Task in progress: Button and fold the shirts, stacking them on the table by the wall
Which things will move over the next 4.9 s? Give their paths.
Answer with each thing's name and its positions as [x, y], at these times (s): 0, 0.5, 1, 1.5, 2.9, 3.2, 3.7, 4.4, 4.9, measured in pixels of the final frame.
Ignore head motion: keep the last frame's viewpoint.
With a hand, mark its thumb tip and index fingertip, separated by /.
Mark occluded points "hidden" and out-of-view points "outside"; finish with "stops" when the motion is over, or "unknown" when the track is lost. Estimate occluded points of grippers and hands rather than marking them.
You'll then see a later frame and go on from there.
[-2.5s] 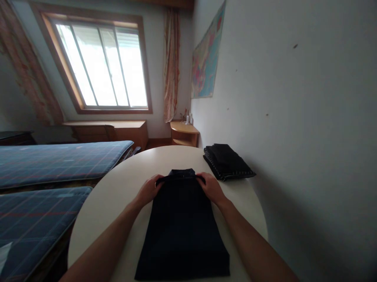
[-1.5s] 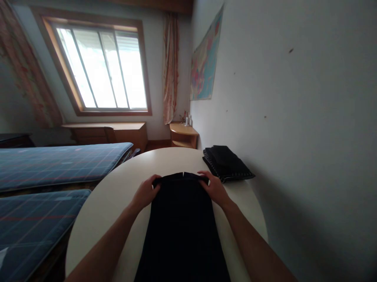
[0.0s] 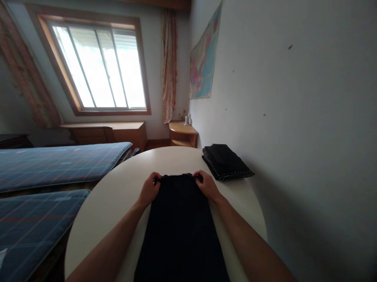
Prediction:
navy blue collared shirt: [180, 226] [181, 228] [181, 228] [181, 230] [180, 226] [181, 220] [186, 222] [175, 193] [176, 191]
left hand: [158, 182]/[161, 178] [166, 187]/[172, 182] [165, 193]/[178, 187] [169, 197]/[180, 199] [160, 183]/[161, 172] [159, 177]/[159, 170] [188, 208]/[187, 193] [174, 198]/[171, 185] [180, 206]/[184, 191]
right hand: [197, 179]/[192, 175] [192, 184]/[187, 178] [190, 184]/[188, 177] [194, 182]/[188, 180] [194, 179]/[193, 175] [195, 171]/[192, 169] [180, 186]/[179, 179] [186, 182]/[187, 176] [191, 180]/[194, 178]

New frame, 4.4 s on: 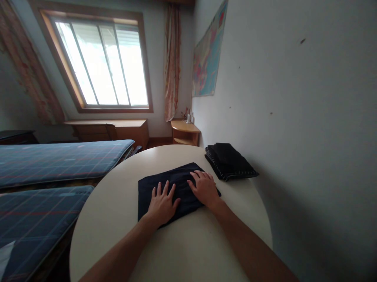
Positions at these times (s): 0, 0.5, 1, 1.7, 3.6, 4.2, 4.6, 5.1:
navy blue collared shirt: [178, 193] [179, 191] [182, 193] [185, 193] [158, 201] [193, 198] stops
left hand: [177, 198]/[174, 184] [183, 205]/[187, 191] [185, 217]/[193, 201] [187, 210]/[188, 192] unknown
right hand: [189, 182]/[190, 175] [194, 180]/[197, 178] [204, 179]/[212, 178] [206, 178]/[203, 170] [155, 196]/[156, 183] [192, 197]/[188, 186] [205, 181]/[206, 179] [203, 182]/[207, 181]

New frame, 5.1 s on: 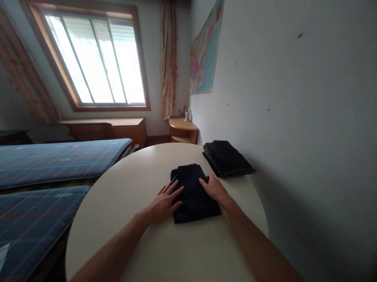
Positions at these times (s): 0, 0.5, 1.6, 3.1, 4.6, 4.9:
navy blue collared shirt: [193, 194] [197, 185] [226, 149] [228, 151] [184, 173] [183, 177]
left hand: [181, 203]/[184, 187] [174, 190]/[171, 178] [172, 191]/[169, 181] unknown
right hand: [200, 179]/[205, 178] [203, 172]/[199, 166] [229, 143]/[231, 146] [190, 193]/[190, 182] [197, 184]/[188, 178] [199, 179]/[190, 175]

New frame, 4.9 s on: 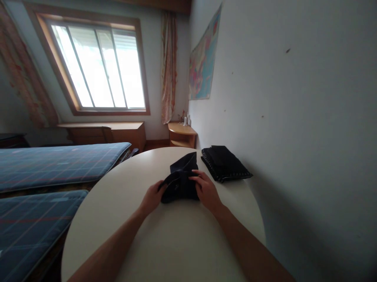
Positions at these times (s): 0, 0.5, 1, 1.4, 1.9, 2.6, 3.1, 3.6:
navy blue collared shirt: [181, 181] [177, 179] [173, 176] [168, 164] [176, 212] [181, 198] [177, 215] [173, 202]
left hand: [168, 184]/[169, 185] [159, 186]/[156, 174] [147, 160]/[143, 144] [128, 108]/[130, 88] [179, 232]/[180, 211] [140, 167]/[147, 167] [166, 201]/[167, 181] [152, 173]/[157, 169]
right hand: [197, 183]/[188, 179] [184, 192]/[183, 187] [216, 151]/[210, 155] [216, 112]/[213, 110] [197, 213]/[201, 204] [215, 158]/[221, 166] [193, 192]/[192, 178] [213, 209]/[207, 201]

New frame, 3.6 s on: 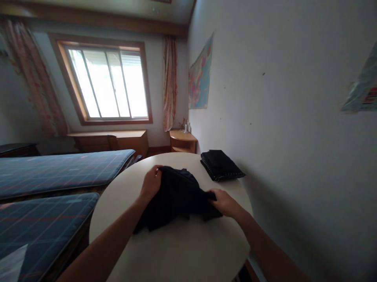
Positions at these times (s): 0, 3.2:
navy blue collared shirt: [177, 197] [188, 211]
left hand: [160, 170]/[164, 168] outside/[19, 279]
right hand: [210, 200]/[205, 194] [220, 172]/[225, 168]

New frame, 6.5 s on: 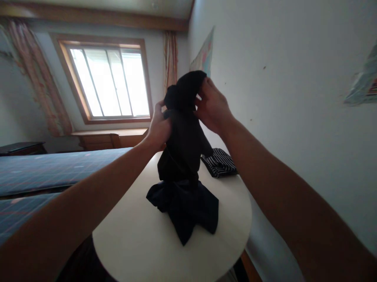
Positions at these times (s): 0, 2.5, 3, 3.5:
black shirt: [184, 129] [170, 211] stops
black shirt with white stripes: [220, 162] [182, 169] [175, 147] [181, 152]
right hand: [203, 74]/[193, 81] [212, 142]/[207, 139] [185, 152]/[191, 127] [192, 149]/[189, 144]

